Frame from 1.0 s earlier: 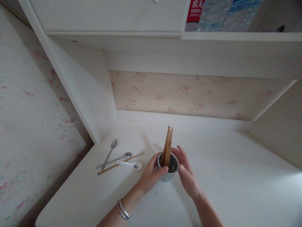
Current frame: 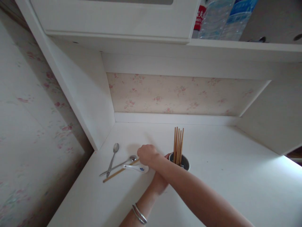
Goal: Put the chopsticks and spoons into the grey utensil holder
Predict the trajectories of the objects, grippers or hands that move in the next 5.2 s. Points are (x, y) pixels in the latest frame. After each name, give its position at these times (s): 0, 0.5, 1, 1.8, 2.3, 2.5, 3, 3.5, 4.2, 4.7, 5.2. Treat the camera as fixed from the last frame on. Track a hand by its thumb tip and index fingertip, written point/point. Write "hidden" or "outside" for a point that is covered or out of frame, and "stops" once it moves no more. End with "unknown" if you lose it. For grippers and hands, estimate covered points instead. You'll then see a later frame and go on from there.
single wooden chopstick: (124, 169) (126, 163) (123, 145) (202, 141) (186, 149) (185, 149) hidden hidden hidden hidden hidden
long thin metal spoon with small bowl: (120, 165) (120, 165) (120, 165) (120, 165) (120, 165) (120, 165) (120, 165) (120, 165) (123, 162) (122, 145) (167, 142)
left hand: (177, 167)/(174, 154) (177, 168)/(174, 153) (182, 172)/(175, 154) (184, 171)/(178, 155) (183, 171)/(177, 155) (184, 172)/(177, 156) (185, 172)/(179, 155) (174, 166)/(169, 154) (125, 165)/(127, 163) (124, 149)/(123, 150) (171, 138)/(166, 138)
right hand: (142, 157)/(141, 156) (142, 156)/(140, 157) (138, 140)/(135, 139) (206, 128)/(209, 121) (184, 143)/(184, 138) (183, 143)/(183, 139) (192, 160)/(182, 145) (181, 181)/(176, 158) stops

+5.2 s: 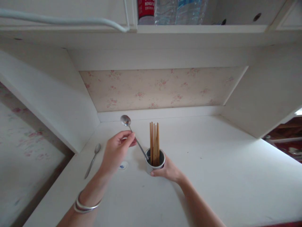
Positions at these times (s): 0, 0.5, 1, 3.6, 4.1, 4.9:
long thin metal spoon with small bowl: (135, 139) (146, 145) stops
metal spoon with large oval bowl: (93, 160) (93, 160) (93, 160) (114, 138) (156, 144) (159, 147)
left hand: (134, 135)/(134, 134) (148, 148)/(148, 148) (150, 156)/(149, 148) (148, 158)/(149, 152) (152, 163)/(151, 148) (143, 159)/(147, 147)
right hand: (151, 176)/(151, 152) (152, 176)/(151, 150) (151, 176)/(150, 151) (124, 137)/(127, 142) (158, 147)/(159, 150) (156, 151)/(156, 145)

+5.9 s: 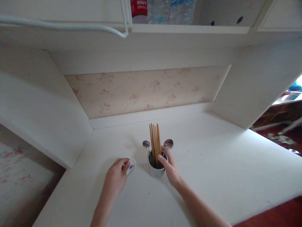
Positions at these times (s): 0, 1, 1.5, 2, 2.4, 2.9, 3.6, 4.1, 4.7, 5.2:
grey perforated utensil holder: (157, 166) (157, 166) (154, 167) (175, 142) (193, 135) stops
bunch of wooden chopsticks: (156, 144) (156, 144) (156, 144) (182, 122) (206, 119) stops
long thin metal spoon with small bowl: (149, 150) (149, 150) (149, 150) (173, 127) (196, 122) stops
metal spoon with large oval bowl: (166, 149) (166, 149) (166, 149) (187, 134) (209, 130) stops
white ceramic soup spoon: (130, 167) (155, 160) (153, 161) (177, 135) (197, 129) stops
left hand: (129, 162)/(130, 162) (151, 158)/(152, 156) (139, 155)/(140, 156) (149, 159)/(150, 161) (152, 162)/(153, 163) (152, 163)/(153, 163) (145, 158)/(149, 158) (148, 160)/(151, 160) stops
right hand: (160, 155)/(159, 147) (156, 165)/(155, 150) (149, 179)/(151, 152) (171, 142)/(175, 134) (189, 135)/(193, 130) (192, 141)/(203, 135) (143, 155)/(139, 159) (145, 157)/(143, 162) stops

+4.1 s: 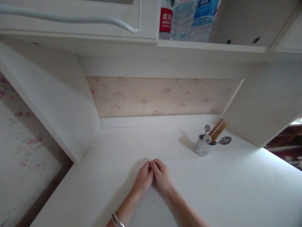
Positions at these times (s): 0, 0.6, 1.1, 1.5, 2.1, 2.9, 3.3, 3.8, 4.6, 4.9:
right hand: (151, 162)/(148, 166) (151, 162)/(149, 167) (151, 162)/(148, 167) (151, 162)/(149, 167) (151, 162)/(149, 167) (152, 163)/(149, 167) (152, 163)/(149, 167) (152, 163)/(149, 167) (163, 156)/(162, 156) (192, 151)/(199, 152)

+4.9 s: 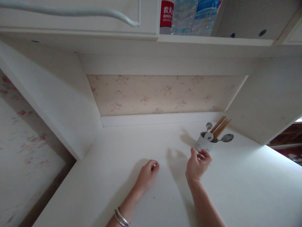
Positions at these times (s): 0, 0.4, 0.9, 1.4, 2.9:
grey perforated utensil holder: (204, 143) (204, 143) (205, 141) (178, 147) (156, 182)
bunch of wooden chopsticks: (220, 127) (220, 127) (219, 127) (179, 125) (135, 157)
long thin metal spoon with small bowl: (208, 129) (208, 129) (207, 128) (173, 129) hidden
metal spoon with large oval bowl: (222, 139) (222, 139) (222, 139) (188, 136) hidden
white ceramic soup spoon: (208, 137) (208, 137) (208, 137) (179, 137) (141, 157)
left hand: (159, 164)/(160, 167) (160, 165)/(160, 167) (159, 165)/(160, 167) (148, 153)/(147, 149) (145, 154)/(140, 149)
right hand: (194, 148)/(201, 149) (198, 145)/(222, 149) (196, 142)/(212, 140) (174, 150)/(177, 145) (163, 177)/(149, 175)

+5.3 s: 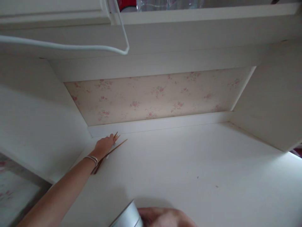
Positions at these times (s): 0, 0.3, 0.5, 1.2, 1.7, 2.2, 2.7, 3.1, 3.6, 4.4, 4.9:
grey perforated utensil holder: hidden hidden hidden (128, 225) (165, 165) (141, 149) (135, 135) stops

